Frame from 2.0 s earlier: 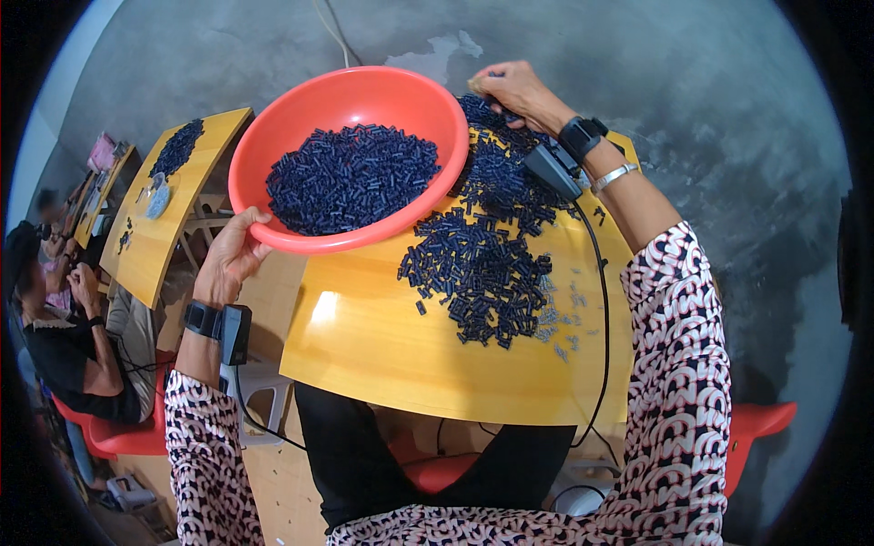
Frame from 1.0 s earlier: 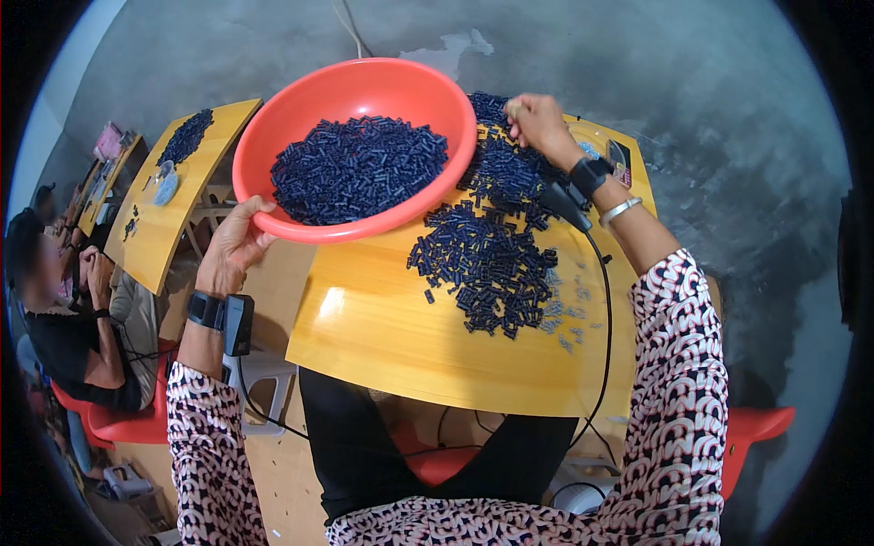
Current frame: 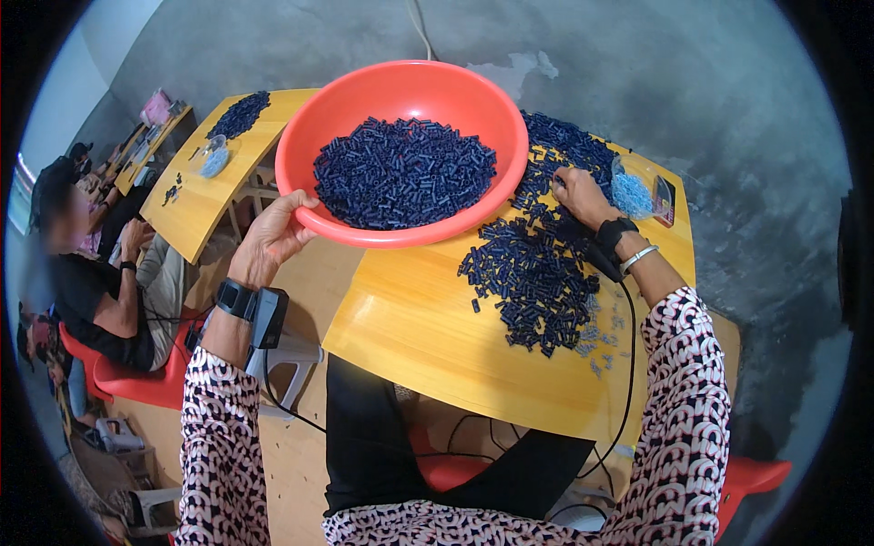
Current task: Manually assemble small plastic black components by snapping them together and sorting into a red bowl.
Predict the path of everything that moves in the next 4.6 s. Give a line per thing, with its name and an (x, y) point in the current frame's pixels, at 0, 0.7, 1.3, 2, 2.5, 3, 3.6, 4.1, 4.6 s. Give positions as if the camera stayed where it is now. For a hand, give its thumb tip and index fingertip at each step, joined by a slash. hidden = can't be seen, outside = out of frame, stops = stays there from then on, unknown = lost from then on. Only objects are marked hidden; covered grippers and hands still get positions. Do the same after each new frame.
red plastic bowl of dark parts: (402, 153) (418, 148) (324, 166) (129, 446) (156, 509) hidden hidden hidden hidden
small bunch of dark plastic parts: (559, 180) (489, 98) hidden hidden hidden hidden hidden hidden hidden
left hand: (313, 199)/(308, 192) (320, 186)/(318, 179) (231, 239)/(229, 224) (123, 415)/(108, 384) (117, 395)/(108, 365) (114, 382)/(111, 356) (100, 399)/(101, 375) (97, 367)/(103, 344) (381, 193)/(388, 182)
right hand: (560, 184)/(564, 181) (480, 101)/(485, 105) (604, 198)/(600, 203) (645, 265)/(656, 250) (638, 260)/(649, 257) (639, 247)/(638, 238) (615, 238)/(610, 226) (621, 251)/(624, 228) (645, 249)/(642, 238)

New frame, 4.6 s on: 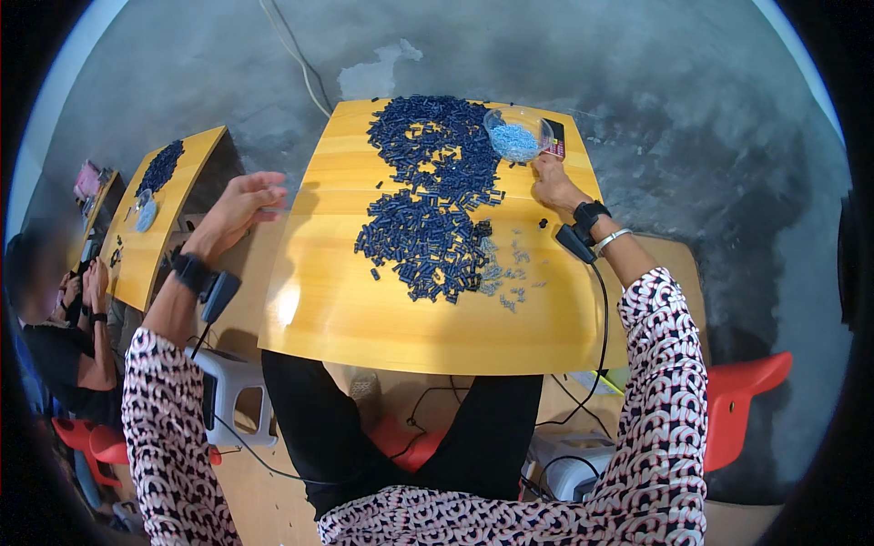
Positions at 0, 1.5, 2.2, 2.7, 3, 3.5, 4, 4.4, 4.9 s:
small dark plastic shell: hidden hidden hidden hidden (499, 206) (484, 213) (415, 322) (407, 343) (389, 356)
left hand: (274, 193)/(280, 183) (388, 169)/(389, 152) (347, 211)/(353, 197) (385, 332)/(400, 318) (414, 250)/(454, 210) (379, 327)/(386, 310) (397, 335)/(404, 310) (397, 353)/(404, 332) (371, 355)/(392, 351)
right hand: (540, 182)/(535, 174) (484, 161)/(476, 147) (556, 203)/(545, 198) (546, 208)/(538, 202) (515, 200)/(510, 196) (499, 214)/(494, 210) (432, 322)/(420, 309) (422, 343)/(415, 331) (420, 365)/(410, 348)

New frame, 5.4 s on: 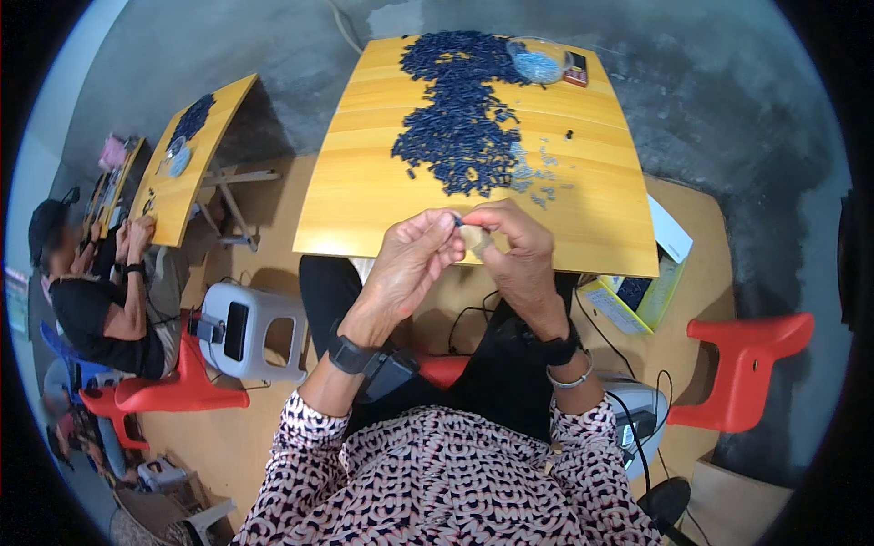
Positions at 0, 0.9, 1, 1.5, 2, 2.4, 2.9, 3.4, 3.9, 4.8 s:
small dark plastic shell: (457, 220) (478, 203) (476, 205) (478, 213) (451, 214) (449, 218) (470, 224) (472, 242) (452, 248) (438, 239)
tiny translucent plastic insert: hidden hidden hidden hidden (485, 197) (463, 220) (479, 226) hidden hidden hidden
left hand: (446, 217)/(462, 221) (469, 197)/(481, 205) (468, 199)/(479, 207) (468, 210)/(480, 215) (435, 211)/(451, 211) (431, 216)/(448, 217) (452, 224)/(468, 222) (456, 238)/(471, 238) (441, 245)/(452, 249) (429, 236)/(443, 238)
right hand: (477, 235)/(472, 217) (589, 161)/(586, 156) (585, 160)/(581, 155) (579, 162)/(577, 162) (500, 196)/(494, 191) (472, 225)/(469, 215) (482, 235)/(484, 222) (485, 250)/(481, 240) (489, 232)/(486, 226) (489, 202)/(490, 199)

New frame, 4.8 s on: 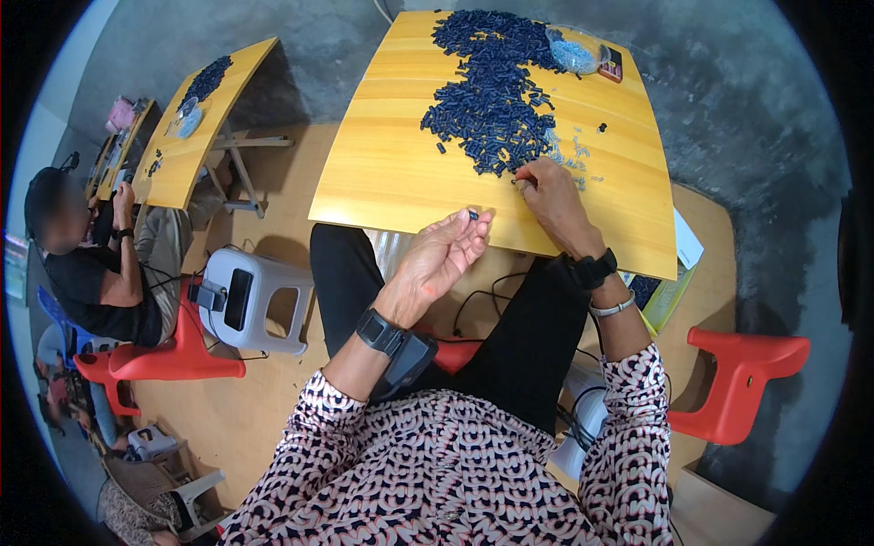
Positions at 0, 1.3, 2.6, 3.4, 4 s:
small dark plastic shell: (472, 214) (489, 216) (498, 222) (499, 233) (504, 231)
small dark plastic shell: (516, 179) (509, 226) (504, 228) hidden hidden
left hand: (463, 210)/(478, 214) (475, 208)/(491, 215) (484, 214)/(496, 221) (489, 224)/(499, 232) (493, 225)/(503, 229)
right hand: (524, 182)/(525, 179) (520, 241)/(510, 223) (521, 246)/(514, 228) (517, 240)/(498, 213) (517, 246)/(508, 218)

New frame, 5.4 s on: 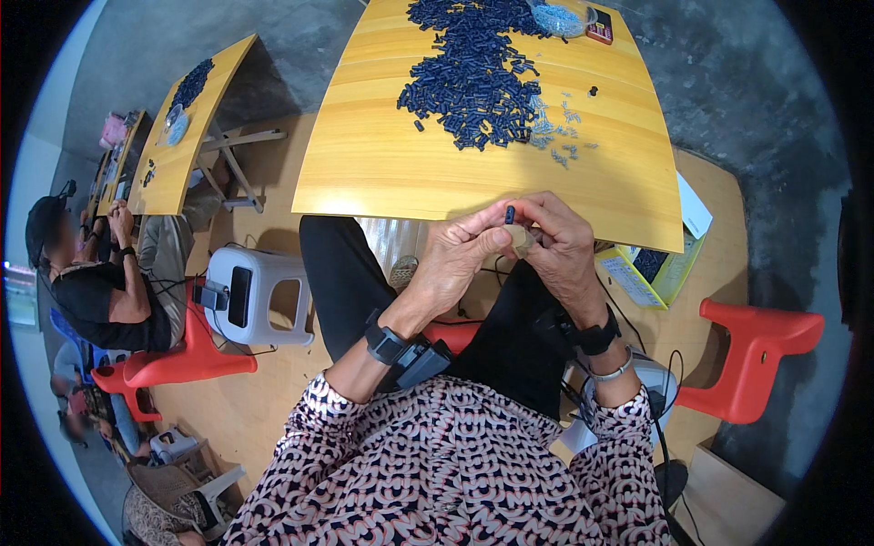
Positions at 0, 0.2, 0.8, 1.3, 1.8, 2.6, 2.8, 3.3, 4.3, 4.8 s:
small dark plastic shell: (509, 214) (514, 221) (522, 222) (724, 210) hidden hidden hidden hidden hidden hidden
small dark plastic shell: hidden hidden hidden hidden hidden hidden hidden hidden (517, 157) (492, 177)
left hand: (505, 235)/(512, 206) (510, 237)/(515, 207) (517, 241)/(521, 210) (459, 198)/(468, 174) (432, 205)/(441, 184) (432, 182)/(445, 169) (433, 179)/(445, 168) (438, 180)/(452, 170) (449, 162)/(463, 157) (466, 177)/(479, 166)
right hand: (507, 238)/(511, 209) (509, 242)/(516, 211) (516, 245)/(523, 212) (718, 218)/(723, 203) (728, 242)/(733, 236) (502, 104)/(501, 103) (499, 108)/(497, 107) (495, 120)/(494, 116) (524, 160)/(522, 162) (502, 180)/(495, 171)

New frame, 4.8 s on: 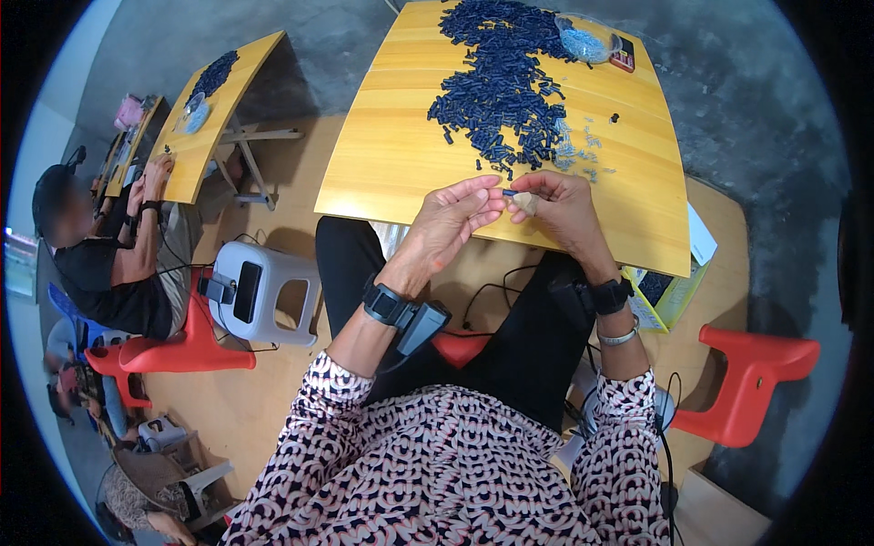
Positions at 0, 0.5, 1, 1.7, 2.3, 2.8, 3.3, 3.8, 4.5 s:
small dark plastic shell: (509, 192) (509, 196) (508, 199) (508, 198) (505, 188) (487, 187) (490, 192) (497, 205) (484, 187)
tiny translucent plastic insert: hidden hidden hidden hidden (593, 122) (508, 179) (504, 188) (506, 200) hidden
left hand: (485, 191)/(497, 182) (500, 208)/(511, 197) (502, 198)/(513, 188) (504, 195)/(514, 187) (496, 185)/(507, 179) (474, 183)/(488, 178) (479, 188)/(495, 187) (485, 202)/(499, 198) (471, 185)/(486, 182)
right hand: (519, 196)/(512, 187) (522, 208)/(506, 197) (631, 132)/(628, 131) (620, 117)/(614, 116) (603, 129)/(600, 124) (516, 187)/(507, 179) (520, 197)/(512, 186) (527, 214)/(517, 197) (521, 205)/(514, 194)

